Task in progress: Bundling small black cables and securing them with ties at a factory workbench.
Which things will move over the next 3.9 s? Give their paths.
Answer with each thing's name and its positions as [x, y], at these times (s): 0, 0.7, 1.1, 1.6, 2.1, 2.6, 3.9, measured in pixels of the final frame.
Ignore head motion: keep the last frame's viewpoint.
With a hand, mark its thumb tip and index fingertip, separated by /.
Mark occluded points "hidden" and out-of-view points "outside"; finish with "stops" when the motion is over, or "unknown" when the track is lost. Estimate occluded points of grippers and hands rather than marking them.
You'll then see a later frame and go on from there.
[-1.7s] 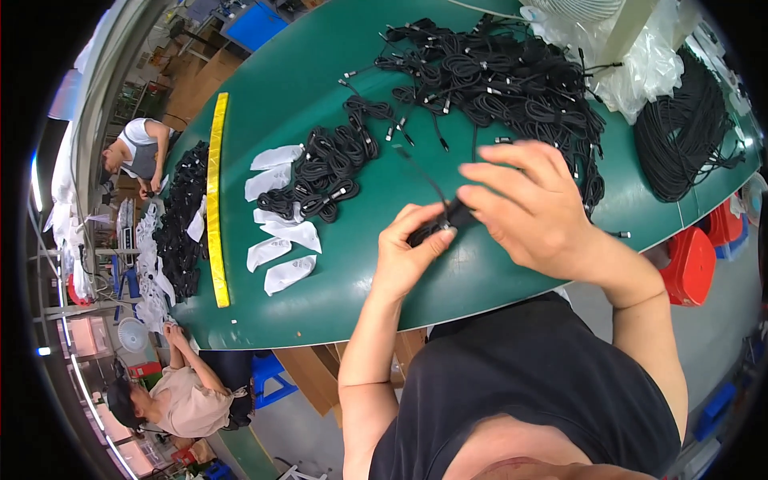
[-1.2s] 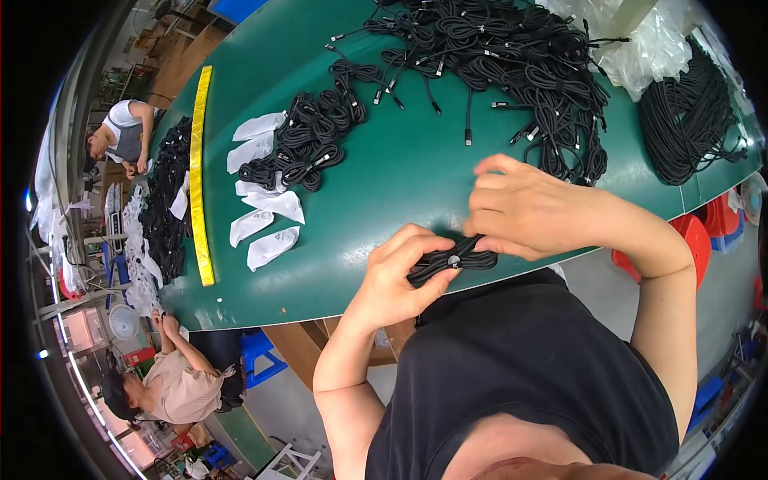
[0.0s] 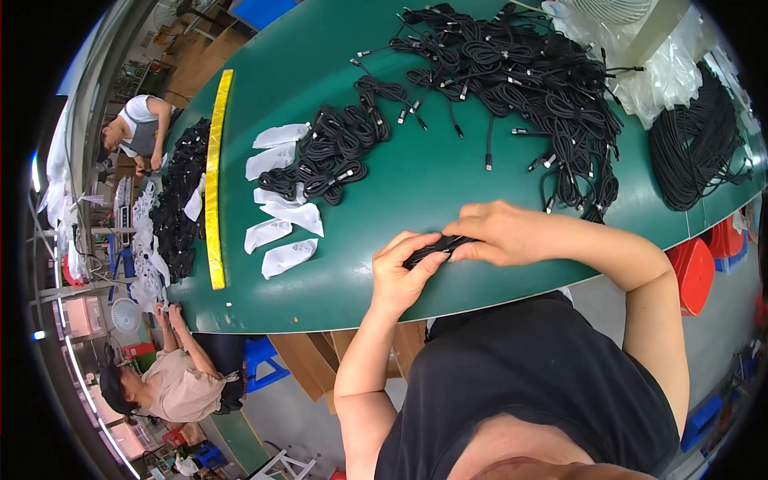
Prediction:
coiled black cable: [442, 248] [341, 216] stops
coiled black cable: [382, 89] [369, 80] [389, 214] [423, 229] [442, 259] [443, 255] [450, 247]
left hand: [444, 255]/[436, 237] [382, 228]/[382, 214] [399, 219]/[403, 197] [435, 234]/[439, 217] [454, 266]/[443, 242] [449, 266]/[438, 241] [400, 224]/[397, 196]
right hand: [458, 261]/[456, 237] [380, 96]/[388, 86] [467, 222]/[463, 206] [462, 250]/[469, 241] [469, 241]/[458, 229] [496, 251]/[492, 240] [461, 239]/[458, 229]

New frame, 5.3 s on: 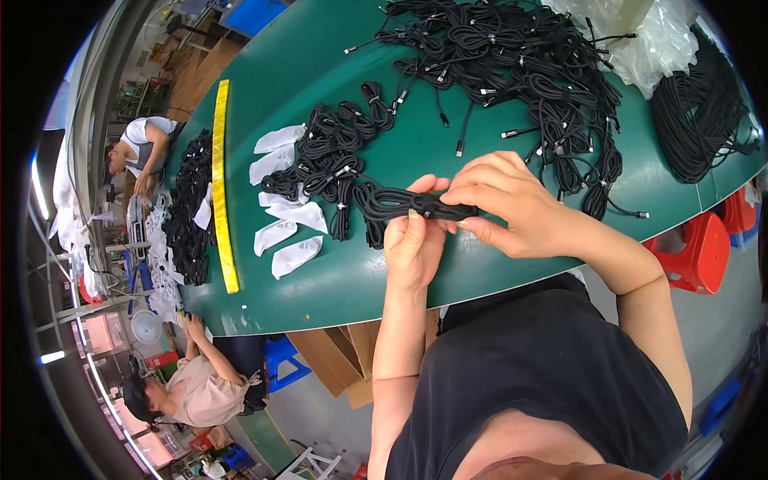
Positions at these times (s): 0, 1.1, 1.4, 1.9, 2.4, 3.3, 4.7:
coiled black cable: [416, 205] [436, 219] [449, 223] [481, 234] [440, 202] [449, 225] [467, 204]
left hand: [413, 214]/[427, 174] [439, 235]/[447, 201] [445, 236]/[463, 201] [469, 241]/[492, 233] [407, 223]/[439, 191] [458, 242]/[449, 214] [434, 215]/[456, 220]
right hand: [471, 227]/[447, 192] [483, 244]/[483, 231] [486, 239]/[483, 209] [456, 196]/[482, 205] [464, 220]/[461, 197] [474, 246]/[475, 233] [469, 176]/[484, 167]

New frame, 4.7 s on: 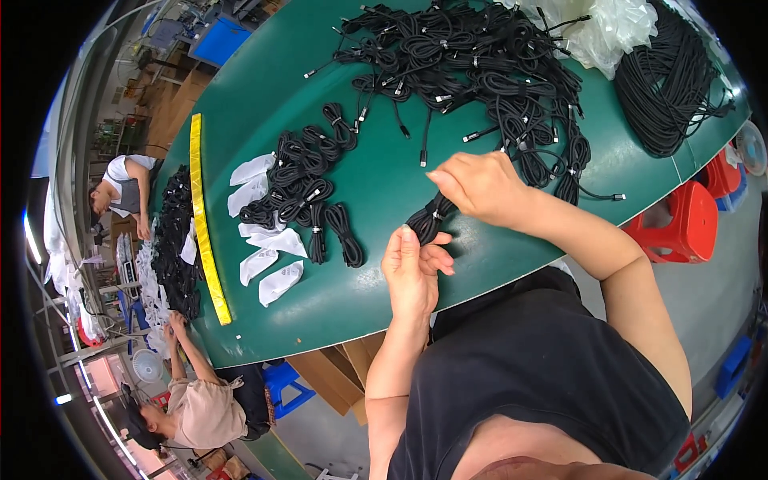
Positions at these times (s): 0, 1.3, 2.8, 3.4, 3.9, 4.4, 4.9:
coiled black cable: [434, 214] [407, 231] [405, 231] [413, 230] [434, 240] [441, 264] [436, 258]
left hand: [403, 229]/[426, 231] [399, 237]/[407, 214] [398, 238]/[401, 223] [418, 238]/[417, 221] [438, 256]/[437, 236] [454, 267]/[444, 250] [449, 265]/[433, 241]
right hand: [432, 186]/[446, 175] [459, 233]/[456, 222] [457, 237]/[466, 230] [457, 246]/[456, 221] [460, 194]/[446, 176] [470, 259]/[463, 255] [458, 247]/[454, 223]

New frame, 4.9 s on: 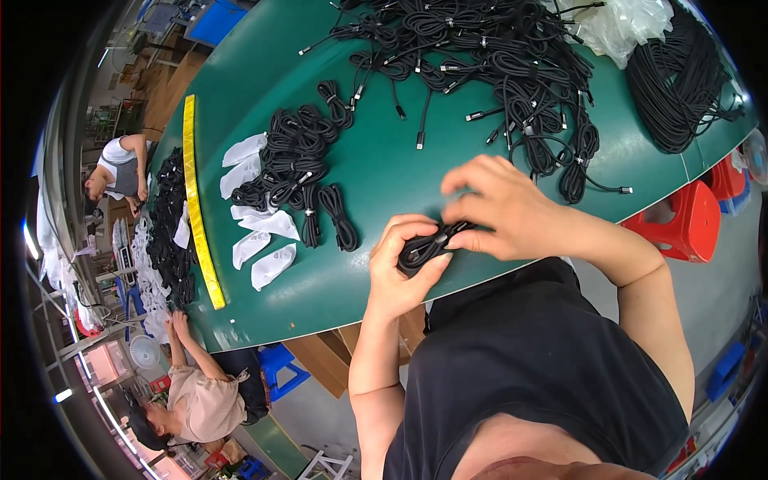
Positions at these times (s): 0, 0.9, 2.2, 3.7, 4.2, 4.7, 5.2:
coiled black cable: [433, 245] [323, 191] stops
coiled black cable: hidden [473, 73] [402, 209] [405, 211] [404, 213] [396, 211] [417, 211]
left hand: [447, 252]/[431, 226] [361, 229]/[373, 210] [413, 223]/[407, 184] [389, 225]/[395, 186] [411, 225]/[406, 198] [387, 220]/[388, 196] [374, 221]/[376, 192]
right hand: [457, 234]/[454, 207] [484, 82]/[467, 61] [454, 230]/[456, 218] [437, 235]/[417, 190] [447, 220]/[452, 213] [450, 192]/[444, 157] [464, 204]/[438, 178]

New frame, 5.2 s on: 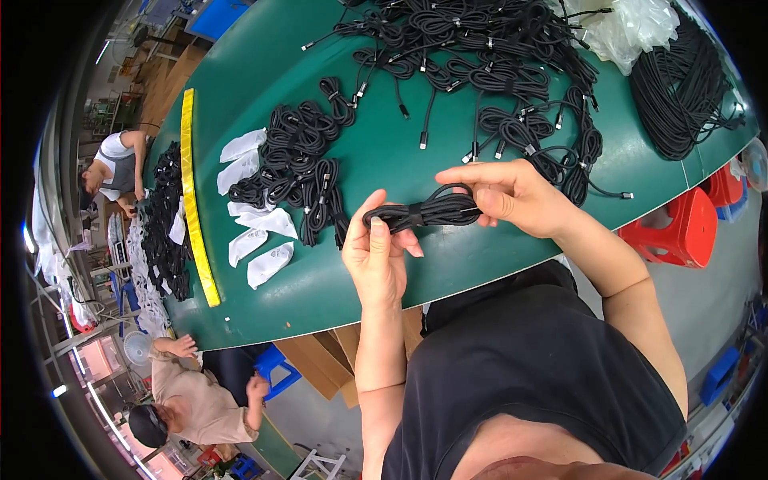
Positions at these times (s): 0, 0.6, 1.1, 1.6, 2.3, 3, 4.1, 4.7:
coiled black cable: [420, 212] [433, 211] [434, 209] [437, 207] [444, 203] [449, 206] [326, 186] [326, 186]
coiled black cable: [505, 126] [505, 126] [505, 126] [505, 126] [505, 126] [505, 126] [510, 126] [425, 218]
left hand: [376, 221]/[377, 192] [400, 223]/[397, 201] [409, 224]/[408, 210] [416, 222]/[411, 197] [400, 220]/[410, 201] [416, 233]/[417, 217] [304, 241]/[329, 212] [415, 228]/[424, 193]
right hand: [469, 206]/[442, 179] [465, 197]/[457, 174] [466, 204]/[460, 186] [467, 197]/[463, 183] [479, 182]/[463, 166] [480, 189]/[460, 163] [516, 155]/[519, 126] [472, 208]/[464, 171]

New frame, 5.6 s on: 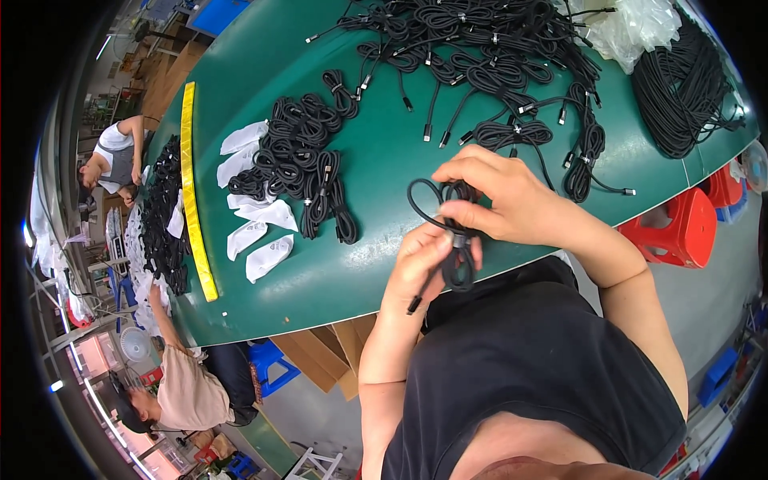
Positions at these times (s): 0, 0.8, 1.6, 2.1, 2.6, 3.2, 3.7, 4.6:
coiled black cable: [457, 236] [420, 214] [407, 199] [422, 221] [436, 234] [425, 231] [425, 249] [424, 233]
left hand: [444, 238]/[473, 224] [420, 210]/[409, 180] [407, 204]/[402, 182] [399, 214]/[417, 199] [434, 228]/[448, 212] [404, 217]/[430, 206] [415, 230]/[429, 224] [438, 248]/[427, 221]
right hand: [453, 211]/[445, 184] [442, 261]/[446, 221] [452, 219]/[457, 209] [468, 206]/[436, 184] [441, 201]/[417, 183] [430, 236]/[416, 176] [467, 278]/[420, 219] [447, 245]/[441, 222]

